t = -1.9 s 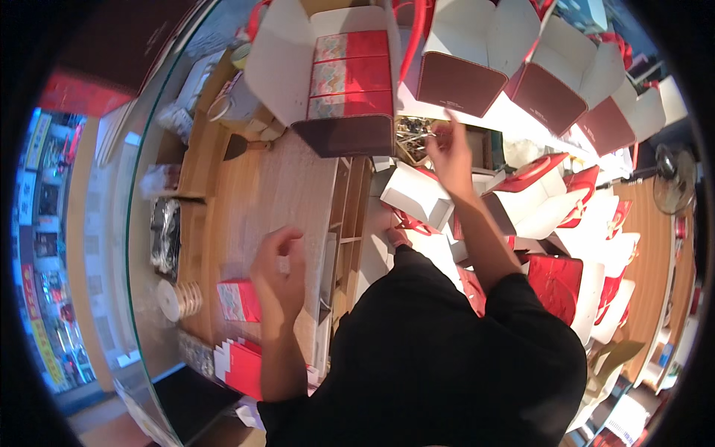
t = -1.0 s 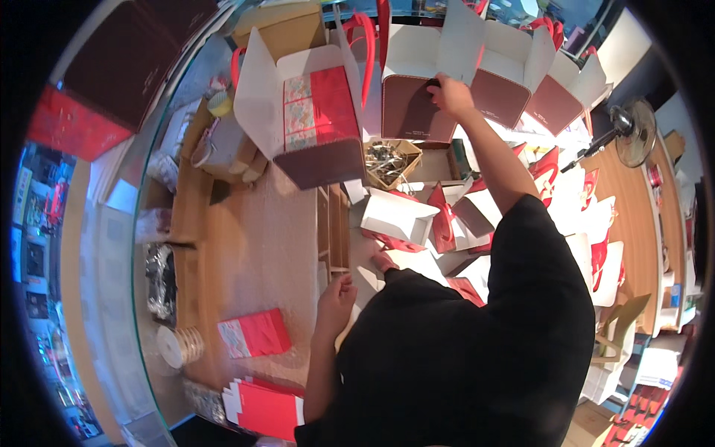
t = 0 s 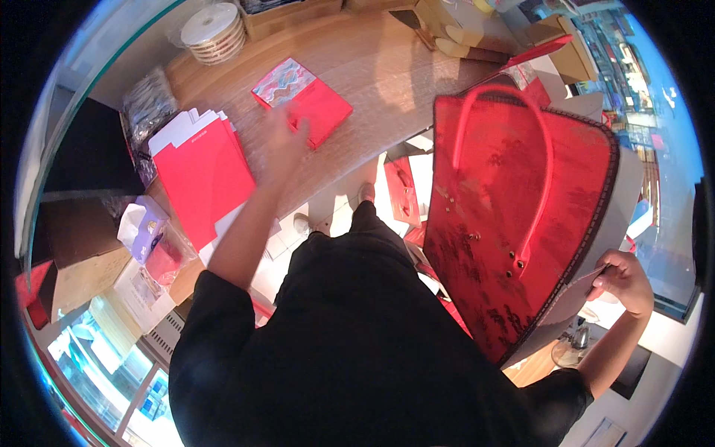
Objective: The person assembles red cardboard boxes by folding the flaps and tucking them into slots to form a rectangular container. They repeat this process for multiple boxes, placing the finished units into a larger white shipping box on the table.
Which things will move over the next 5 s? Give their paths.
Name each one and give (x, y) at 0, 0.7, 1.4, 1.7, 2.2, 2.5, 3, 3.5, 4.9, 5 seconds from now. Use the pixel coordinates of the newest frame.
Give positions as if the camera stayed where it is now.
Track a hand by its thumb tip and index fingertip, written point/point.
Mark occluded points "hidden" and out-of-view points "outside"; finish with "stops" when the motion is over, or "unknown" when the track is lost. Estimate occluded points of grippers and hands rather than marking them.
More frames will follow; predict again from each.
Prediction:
large red gift box with handles: (525, 218) (440, 70) (442, 44) (442, 44) (442, 44) (436, 52) (437, 84) (437, 84) (433, 76) (434, 77)
small red box with patterned band: (303, 102) (304, 109) (338, 165) (381, 143) (587, 119) (536, 78) (417, 51) (458, 48) (390, 52) (393, 53)
left hand: (308, 119)/(296, 107) (276, 105)/(252, 102) (297, 184)/(280, 177) (285, 193)/(276, 167) (513, 65)/(529, 8) (455, 62)/(471, 58) (455, 116)/(492, 96) (466, 201)/(477, 182) (452, 140)/(432, 83) (453, 140)/(431, 84)
right hand: (596, 278)/(601, 272) (489, 144)/(492, 123) (380, 183)/(388, 147) (442, 196)/(456, 117) (592, 153)/(611, 92) (546, 50)/(543, 16) (412, 21)/(421, 17) (432, 26)/(445, 3) (387, 28)/(416, 18) (388, 30)/(403, 18)

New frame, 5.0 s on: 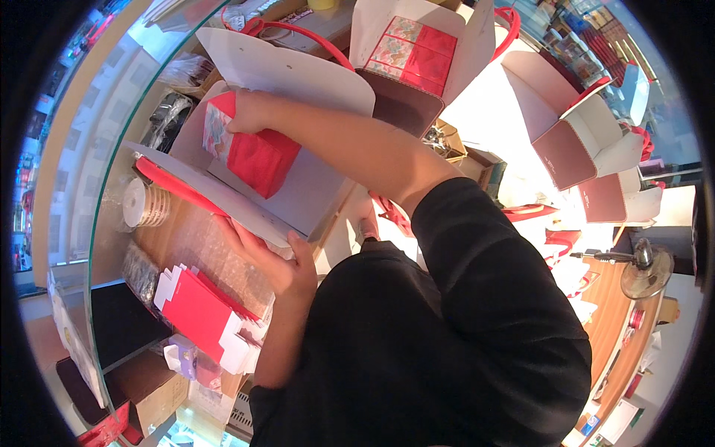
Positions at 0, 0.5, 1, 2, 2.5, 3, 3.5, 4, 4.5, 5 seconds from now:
large red gift box with handles: (268, 162) (268, 159) (266, 187) (267, 185) (266, 169) (266, 180) (266, 175) (259, 164) (251, 145) (234, 146)
small red box with patterned band: (250, 145) (271, 158) (254, 139) (250, 136) (283, 132) (268, 160) (273, 154) (242, 135) (238, 124) (247, 107)
left hand: (293, 230)/(231, 211) (291, 228)/(234, 209) (278, 264)/(242, 244) (281, 263)/(248, 243) (275, 249)/(230, 224) (263, 255)/(219, 237) (271, 255)/(236, 231) (273, 258)/(244, 233) (262, 226)/(221, 202) (261, 265)/(227, 249)
right hand: (227, 135)/(243, 101) (251, 150)/(247, 136) (231, 120)/(232, 122) (252, 178)/(198, 136) (275, 187)/(244, 181) (299, 149)/(263, 134) (272, 164)/(256, 145) (243, 140)/(225, 128) (247, 125)/(240, 111) (274, 145)/(261, 126)

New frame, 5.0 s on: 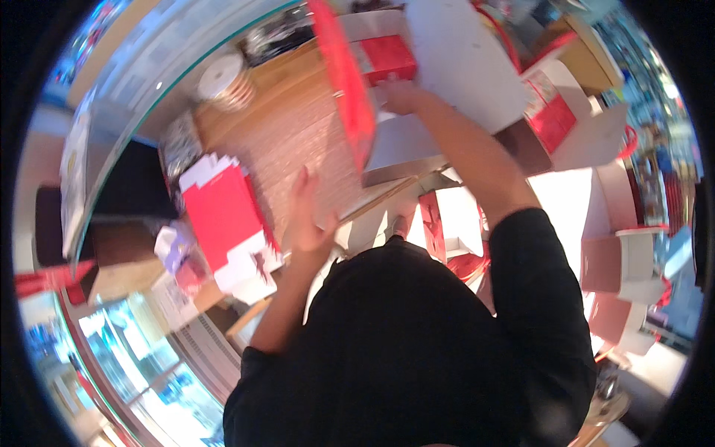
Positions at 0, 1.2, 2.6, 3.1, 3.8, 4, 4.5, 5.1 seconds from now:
plain red folding carton: (223, 218) (225, 204) (264, 226) (266, 196) (253, 191) (258, 190) (292, 189) (279, 171)
left hand: (331, 206)/(309, 172) (220, 249)/(209, 246) (257, 208)/(242, 198) (255, 217)/(227, 204) (238, 207)/(226, 201) (247, 195)/(239, 187) (313, 193)/(303, 156) (297, 188)/(266, 139)
right hand: (385, 108)/(380, 85) (264, 217)/(263, 207) (291, 200)/(291, 177) (293, 173)/(304, 135) (278, 167)/(269, 144) (294, 166)/(296, 152) (330, 195)/(332, 192) (306, 186)/(307, 175)

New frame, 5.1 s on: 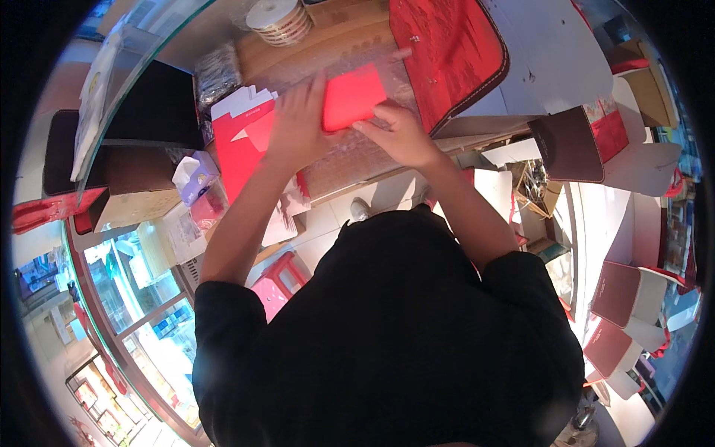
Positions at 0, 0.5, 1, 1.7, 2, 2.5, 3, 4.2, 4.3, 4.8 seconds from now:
plain red folding carton: (330, 106) (315, 107) (310, 146) (315, 174) (325, 184) (304, 186) (294, 141) (299, 174) (298, 176) (303, 187)
left hand: (344, 129)/(321, 70) (273, 111)/(273, 104) (269, 111)/(251, 100) (334, 181)/(278, 128) (337, 196)/(289, 139) (308, 185)/(290, 144) (277, 152)/(269, 130) (294, 196)/(213, 131) (296, 200)/(216, 131) (303, 216)/(244, 155)
right hand: (356, 128)/(359, 117) (311, 118)/(308, 70) (323, 105)/(329, 98) (327, 137)/(318, 125) (324, 149)/(318, 122) (305, 128)/(295, 55) (310, 156)/(323, 101) (329, 197)/(358, 55) (330, 198)/(358, 54) (343, 210)/(347, 87)

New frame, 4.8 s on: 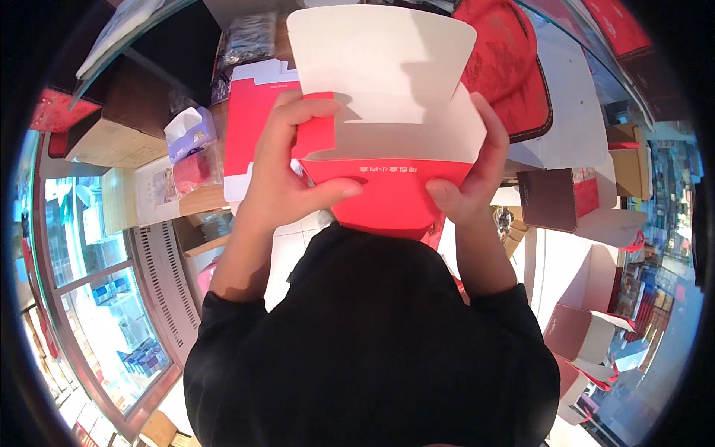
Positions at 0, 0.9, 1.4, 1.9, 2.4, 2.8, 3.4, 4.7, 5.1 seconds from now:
plain red folding carton: (385, 162) (365, 159) (369, 168) (372, 166) (370, 167) (369, 168) (373, 177) (388, 158) (380, 152)
left hand: (362, 191)/(332, 109) (339, 188)/(306, 85) (345, 194)/(326, 91) (339, 190)/(329, 92) (340, 188)/(328, 90) (342, 187)/(333, 92) (343, 159)/(347, 125) (382, 170)/(381, 115) (377, 145)/(357, 77)
right hand: (413, 195)/(467, 98) (392, 201)/(418, 105) (399, 203)/(416, 120) (421, 183)/(422, 95) (401, 195)/(400, 105) (401, 186)/(396, 137) (404, 173)/(407, 139) (399, 177)/(389, 124) (395, 145)/(392, 97)

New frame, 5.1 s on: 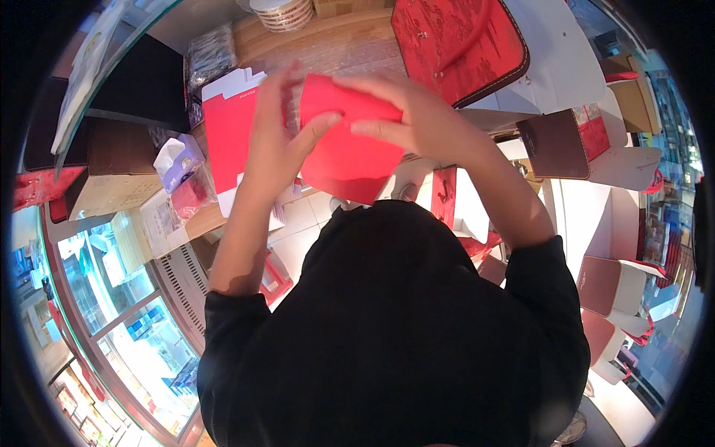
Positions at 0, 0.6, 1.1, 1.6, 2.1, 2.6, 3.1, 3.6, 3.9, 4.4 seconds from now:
plain red folding carton: (349, 137) (334, 109) (338, 103) (346, 103) (354, 109) (347, 95) (345, 152) (347, 165) (343, 163) (330, 113)
left hand: (344, 131)/(304, 67) (361, 154)/(315, 66) (368, 154)/(314, 67) (370, 153)/(315, 70) (379, 158)/(323, 75) (375, 132)/(309, 58) (345, 118)/(312, 47) (299, 101)/(310, 84) (287, 111)/(299, 96) (280, 103)/(272, 84)
right hand: (362, 126)/(347, 77) (365, 89)/(363, 55) (358, 86)/(368, 39) (345, 103)/(357, 42) (362, 95)/(365, 47) (336, 98)/(345, 51) (386, 150)/(353, 74) (388, 162)/(348, 97) (385, 161)/(343, 98) (354, 90)/(343, 59)

